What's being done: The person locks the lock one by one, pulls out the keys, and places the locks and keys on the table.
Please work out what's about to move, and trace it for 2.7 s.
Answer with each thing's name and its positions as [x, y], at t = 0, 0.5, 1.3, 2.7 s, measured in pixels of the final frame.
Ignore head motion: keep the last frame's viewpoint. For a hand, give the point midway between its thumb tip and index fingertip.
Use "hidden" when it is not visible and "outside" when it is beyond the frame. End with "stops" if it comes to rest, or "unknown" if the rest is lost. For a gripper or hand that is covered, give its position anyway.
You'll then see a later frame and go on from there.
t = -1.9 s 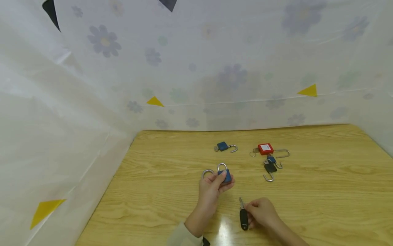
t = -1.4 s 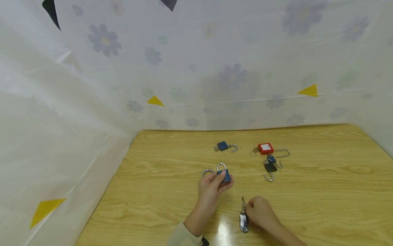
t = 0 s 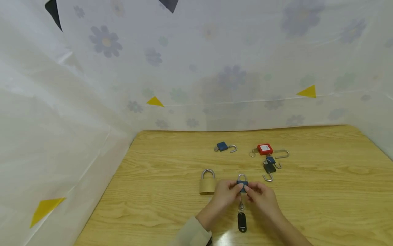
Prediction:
left hand: [245, 187] [241, 184] [239, 187] [247, 177]
right hand: [247, 186] [245, 184] [245, 189] [276, 171]

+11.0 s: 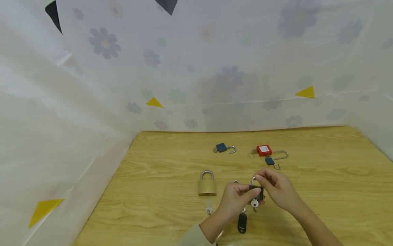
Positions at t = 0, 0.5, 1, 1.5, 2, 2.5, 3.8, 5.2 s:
black padlock: [257, 192] [256, 189] [255, 182] [254, 181] [256, 181] [256, 181] [246, 176] [250, 183]
silver keys on ring: [255, 204] [252, 201] [253, 194] [253, 193] [255, 194] [256, 195] [266, 205] [267, 209]
left hand: [263, 190] [259, 185] [256, 177] [256, 176] [258, 177] [258, 177] [248, 172] [253, 180]
right hand: [257, 179] [259, 176] [259, 188] [256, 192] [257, 194] [258, 195] [271, 210] [271, 197]

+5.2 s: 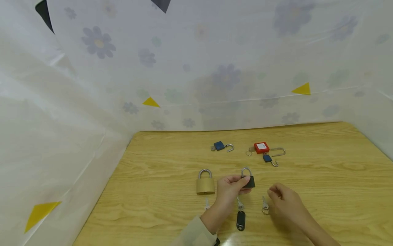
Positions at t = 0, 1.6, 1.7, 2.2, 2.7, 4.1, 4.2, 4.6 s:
black padlock: [248, 181] [260, 186] [260, 187] stops
left hand: [251, 178] [260, 186] stops
right hand: [270, 194] [265, 186] [266, 187] [266, 188] [267, 188] [271, 159] [270, 160] [269, 163]

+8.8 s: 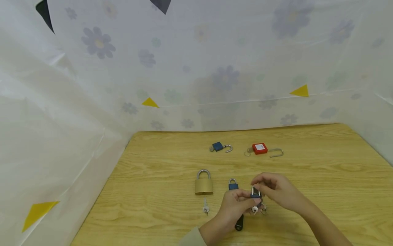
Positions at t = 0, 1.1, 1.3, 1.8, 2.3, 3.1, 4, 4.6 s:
small blue padlock: [256, 198] [251, 196] [251, 197] [251, 199] [250, 197] [245, 187] [248, 188] [249, 188]
small silver keys: [255, 210] [249, 207] [250, 207] [249, 209] [250, 206] [245, 197] [248, 197] [250, 197]
left hand: [262, 198] [256, 195] [257, 195] [256, 197] [255, 194] [250, 185] [253, 185] [254, 183]
right hand: [255, 185] [253, 190] [254, 191] [253, 193] [252, 186] [252, 200] stops

